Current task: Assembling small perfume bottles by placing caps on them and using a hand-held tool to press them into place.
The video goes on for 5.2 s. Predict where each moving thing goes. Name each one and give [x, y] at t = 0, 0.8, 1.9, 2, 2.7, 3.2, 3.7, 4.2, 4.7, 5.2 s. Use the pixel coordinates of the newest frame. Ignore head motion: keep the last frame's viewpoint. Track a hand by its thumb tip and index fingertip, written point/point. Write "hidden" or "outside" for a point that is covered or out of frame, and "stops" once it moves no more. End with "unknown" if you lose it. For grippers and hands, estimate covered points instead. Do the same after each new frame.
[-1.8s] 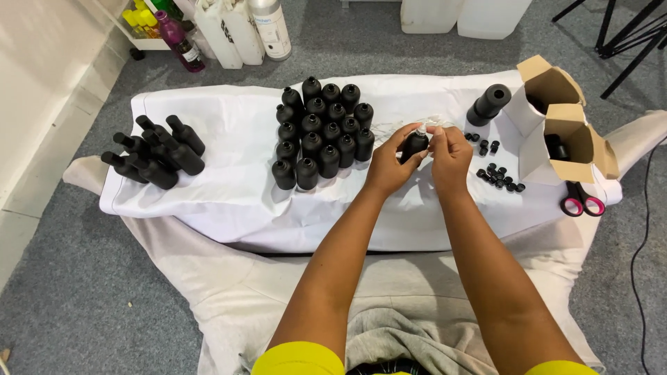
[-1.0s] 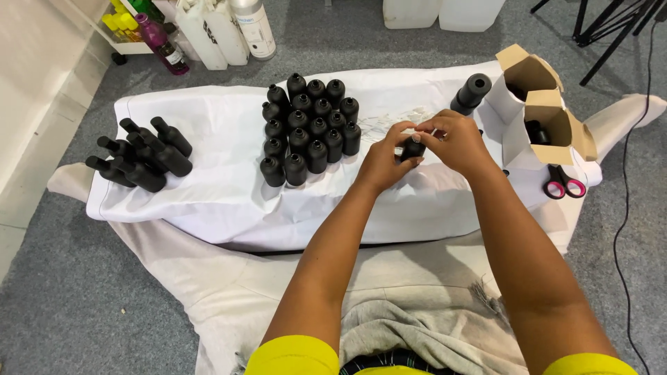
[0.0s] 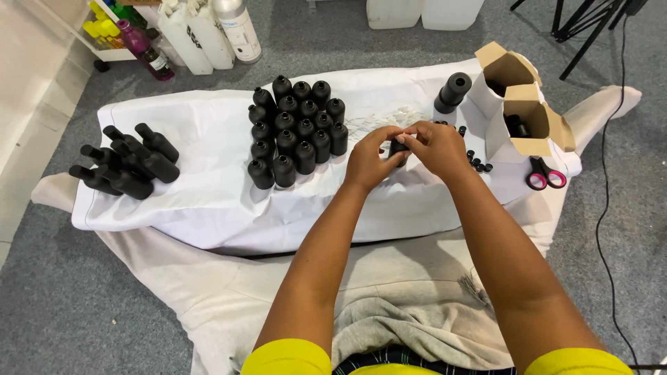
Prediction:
left hand: [405, 156]/[399, 132] [407, 147]/[402, 139] stops
right hand: [405, 140]/[406, 136] [417, 122]/[417, 129] [462, 120]/[460, 118] [465, 112]/[463, 111] [499, 100]/[495, 84] [500, 105]/[500, 98] [500, 105]/[489, 93] [495, 107]/[487, 98] [490, 98]/[488, 91] [495, 93]/[503, 85]

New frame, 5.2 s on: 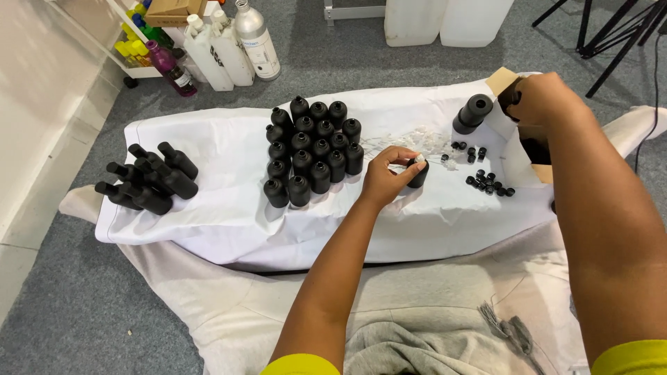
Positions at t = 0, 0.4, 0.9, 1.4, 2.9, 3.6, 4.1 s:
small black collar cap: [515, 98] [517, 89] [520, 84] [535, 76] [445, 116] [423, 153] [422, 154]
right hand: [516, 111]/[525, 103] [524, 103]/[526, 97] [522, 98]/[526, 92] [527, 80]/[537, 78] [451, 102]/[450, 112] [420, 149]/[423, 145] [426, 162]/[423, 149]

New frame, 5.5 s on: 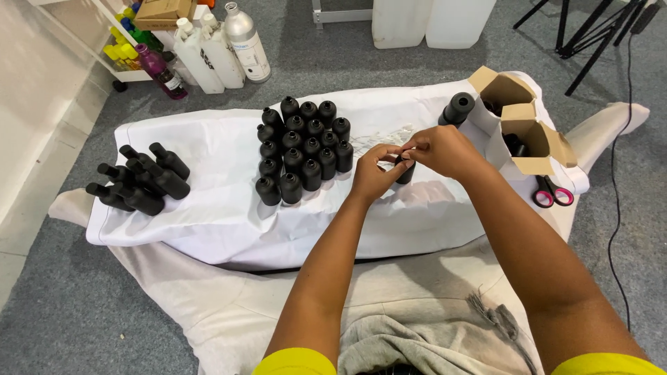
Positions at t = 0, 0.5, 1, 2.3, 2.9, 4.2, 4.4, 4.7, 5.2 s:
right hand: [413, 157]/[409, 150] [413, 155]/[410, 152] [412, 156]/[413, 151] [405, 152]/[402, 150] [407, 152]/[404, 150] [412, 155]/[406, 148] [412, 156]/[408, 148] [413, 152]/[411, 145] [454, 123]/[462, 86]

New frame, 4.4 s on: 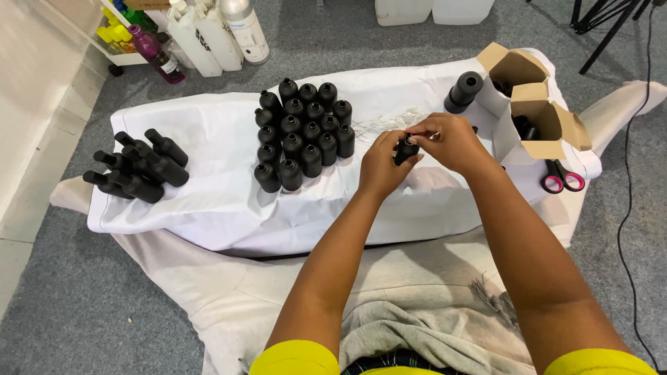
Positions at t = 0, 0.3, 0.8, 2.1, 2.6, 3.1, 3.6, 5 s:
black cylindrical pressing tool: [463, 93] [463, 93] [459, 90] [419, 107] [417, 115] [417, 107] [409, 98] [414, 104]
left hand: [416, 159]/[407, 138] [418, 156]/[409, 135] [419, 156]/[407, 135] [420, 156]/[410, 137] [416, 157]/[408, 142] [420, 158]/[405, 150] [423, 144]/[414, 146] [422, 151]/[415, 152]
right hand: [414, 141]/[411, 132] [416, 137]/[413, 129] [460, 106]/[468, 66] [422, 78]/[426, 72] [404, 88]/[413, 90] [403, 81]/[414, 84] [394, 78]/[405, 74] [405, 83]/[412, 84]

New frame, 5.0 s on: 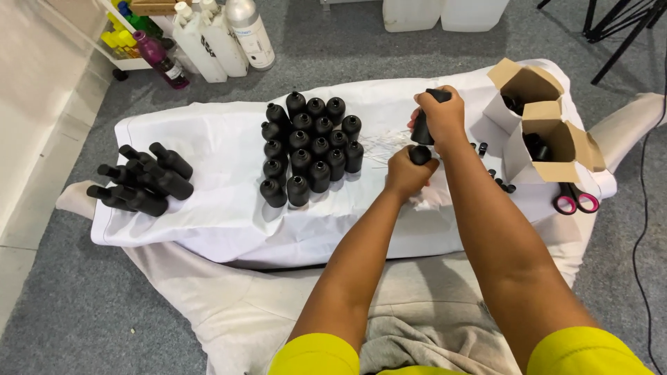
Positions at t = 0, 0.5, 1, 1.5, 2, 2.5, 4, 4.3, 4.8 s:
black cylindrical pressing tool: [428, 118] [432, 114] [441, 119] [440, 121] [444, 124] [444, 126] [435, 121] [437, 122] [441, 123]
right hand: [419, 96]/[426, 97] [445, 70]/[435, 86] [448, 89]/[431, 75] [440, 75]/[431, 94] [444, 84]/[441, 96] [450, 89]/[445, 99] [427, 98]/[432, 94] [430, 100]/[437, 96] [434, 101]/[444, 98]

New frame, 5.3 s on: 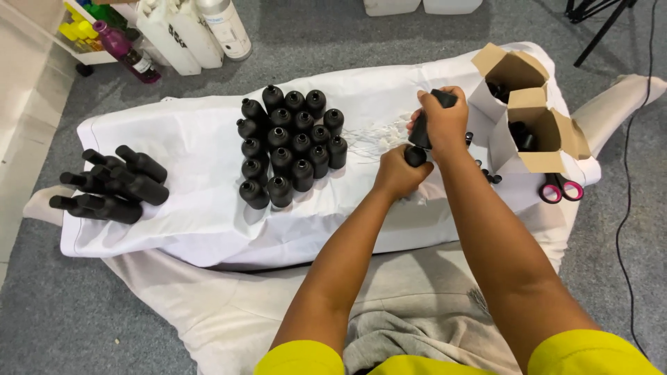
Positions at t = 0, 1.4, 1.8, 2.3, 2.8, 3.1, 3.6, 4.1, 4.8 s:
black cylindrical pressing tool: [429, 119] [434, 111] [425, 108] [416, 110] [424, 112] [427, 112] [428, 114] [431, 117] [422, 106]
left hand: [432, 168]/[419, 165] [423, 155]/[424, 160] [419, 155]/[417, 156] [417, 154]/[413, 153] [422, 158]/[417, 158] [423, 159]/[416, 166] [425, 163]/[415, 158] [424, 164]/[417, 159] [433, 152]/[431, 155]
right hand: [424, 92]/[437, 93] [441, 80]/[442, 72] [428, 84]/[426, 74] [409, 86]/[415, 85] [417, 89]/[426, 86] [420, 88]/[430, 86] [422, 91]/[433, 88] [443, 83]/[446, 89] [422, 87]/[410, 58]

